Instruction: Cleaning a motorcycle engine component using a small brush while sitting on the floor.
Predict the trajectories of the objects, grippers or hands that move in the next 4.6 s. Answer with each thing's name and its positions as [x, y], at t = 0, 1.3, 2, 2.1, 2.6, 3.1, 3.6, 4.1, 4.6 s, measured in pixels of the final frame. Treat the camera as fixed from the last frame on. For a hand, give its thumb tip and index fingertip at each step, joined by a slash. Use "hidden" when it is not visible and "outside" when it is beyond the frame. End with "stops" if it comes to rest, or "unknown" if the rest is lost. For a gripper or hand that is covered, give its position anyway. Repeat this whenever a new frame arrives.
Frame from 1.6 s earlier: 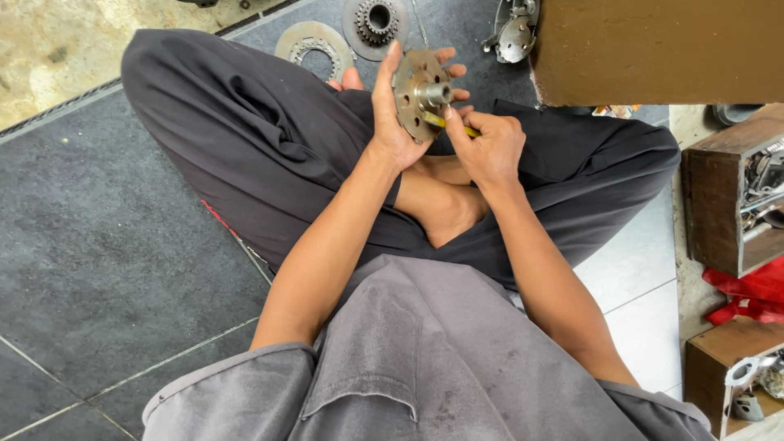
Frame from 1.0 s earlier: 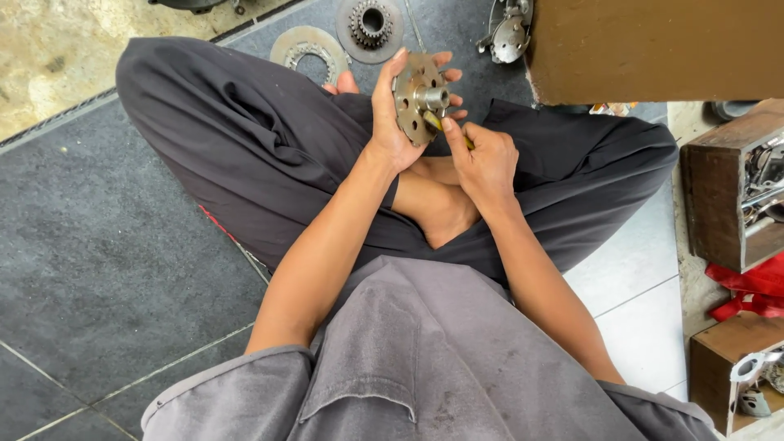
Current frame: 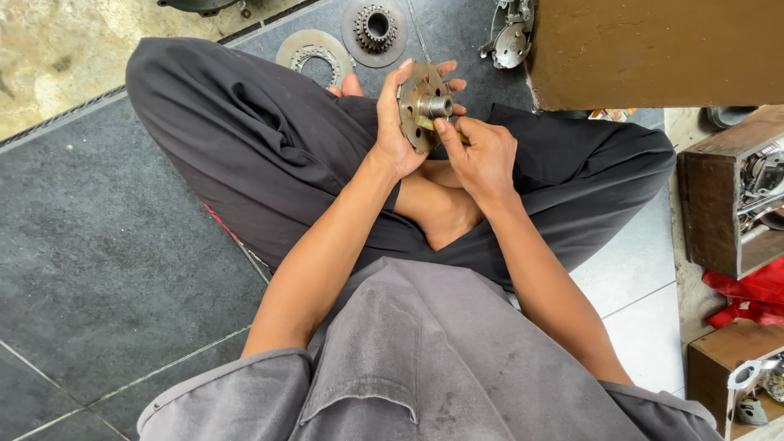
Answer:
right hand: [442, 122]/[463, 148] [443, 128]/[461, 154] [437, 124]/[456, 150] [448, 125]/[467, 152] [452, 126]/[476, 159] [443, 126]/[460, 154] [455, 123]/[475, 155] [454, 125]/[469, 153] [438, 126]/[451, 169]

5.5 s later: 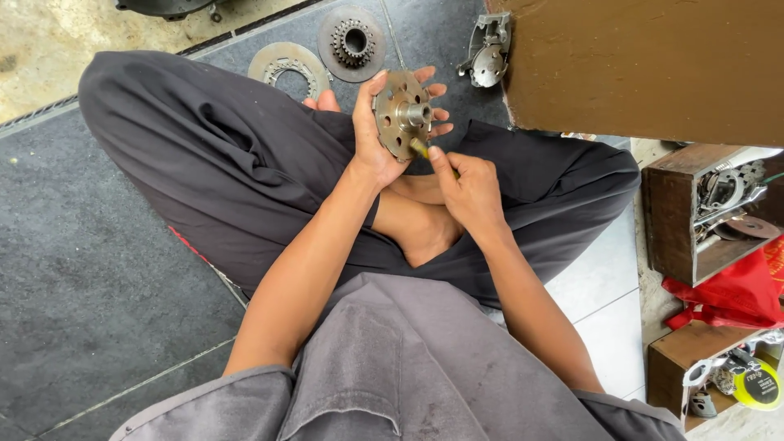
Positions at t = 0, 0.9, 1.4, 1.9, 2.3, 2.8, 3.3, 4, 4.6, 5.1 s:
right hand: [434, 153]/[453, 190] [440, 151]/[451, 188] [436, 157]/[450, 196] [429, 165]/[446, 204] [435, 157]/[444, 189] [435, 158]/[448, 193] [429, 166]/[443, 202] stops

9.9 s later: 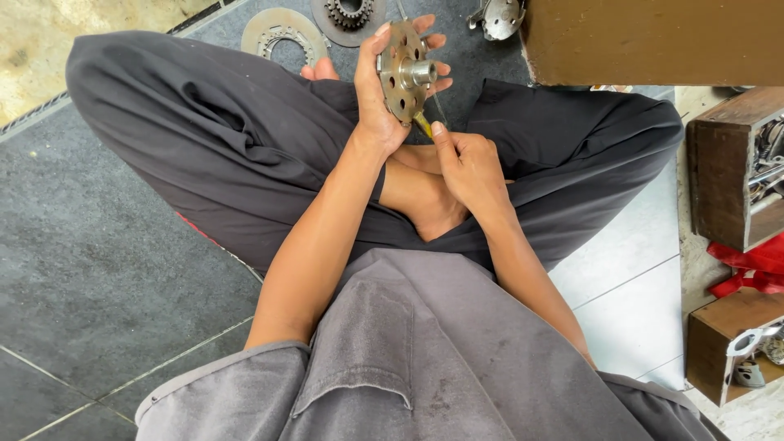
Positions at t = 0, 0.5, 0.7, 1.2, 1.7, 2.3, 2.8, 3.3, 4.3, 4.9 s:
small yellow brush: [426, 126] [426, 128] [426, 126] [425, 125] [426, 127] [425, 128] [423, 126] [421, 124] [429, 111] [417, 102]
right hand: [438, 130]/[457, 169] [439, 131]/[456, 171] [439, 129]/[457, 170] [436, 128]/[455, 170] [437, 132]/[455, 172] [438, 132]/[454, 172] [435, 130]/[452, 171] [432, 125]/[446, 171] [439, 117]/[455, 157] [427, 108]/[436, 139]

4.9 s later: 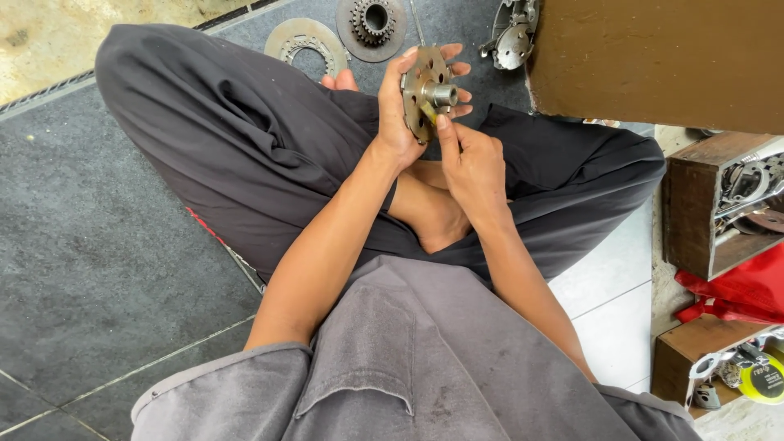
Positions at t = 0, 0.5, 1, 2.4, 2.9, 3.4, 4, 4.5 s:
perforated metal disc with central shaft: [426, 94] [439, 106] [452, 126] [451, 145] [453, 141] [454, 144] [452, 127] [455, 132]
small yellow brush: [432, 116] [479, 117] [481, 117] [509, 140] [511, 140] [512, 142] [474, 129] [476, 126]
left hand: [407, 56]/[459, 44] [426, 68]/[480, 55] [456, 90]/[497, 88] [482, 113]/[484, 128] [479, 103]/[490, 118] [467, 110]/[492, 122] [451, 89]/[496, 94] [460, 97]/[496, 101]
right hand: [442, 122]/[446, 153] [490, 120]/[491, 142] [490, 119]/[499, 130] [474, 149]/[491, 148] [480, 136]/[491, 143] [472, 139]/[485, 148] [482, 135]/[477, 156] [485, 133]/[487, 140]

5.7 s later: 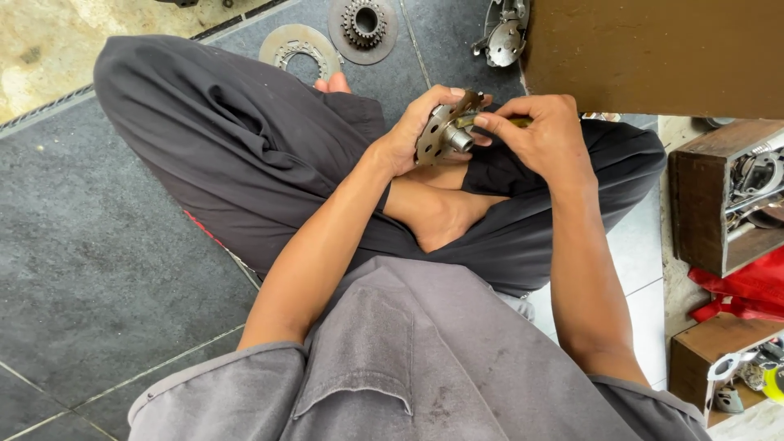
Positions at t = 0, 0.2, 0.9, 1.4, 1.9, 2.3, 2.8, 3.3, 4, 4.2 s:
small yellow brush: [514, 121] [506, 124] [497, 125] [502, 118] [515, 109] [514, 106] [499, 113] [493, 116] [495, 117] [515, 107]
left hand: [468, 85]/[481, 99] [455, 92]/[488, 102] [472, 98]/[477, 105] [454, 91]/[485, 105] [452, 89]/[491, 97] [464, 79]/[484, 102] [467, 78]/[475, 100] [454, 78]/[469, 95] [455, 78]/[473, 100] [462, 79]/[484, 102]
right hand: [483, 120]/[492, 128] [465, 125]/[476, 132] [457, 130]/[475, 134] [462, 122]/[474, 118] [475, 114]/[494, 108] [475, 113]/[493, 111] [454, 122]/[474, 120] [455, 129]/[474, 125] [454, 127]/[472, 125] [479, 115]/[495, 112]

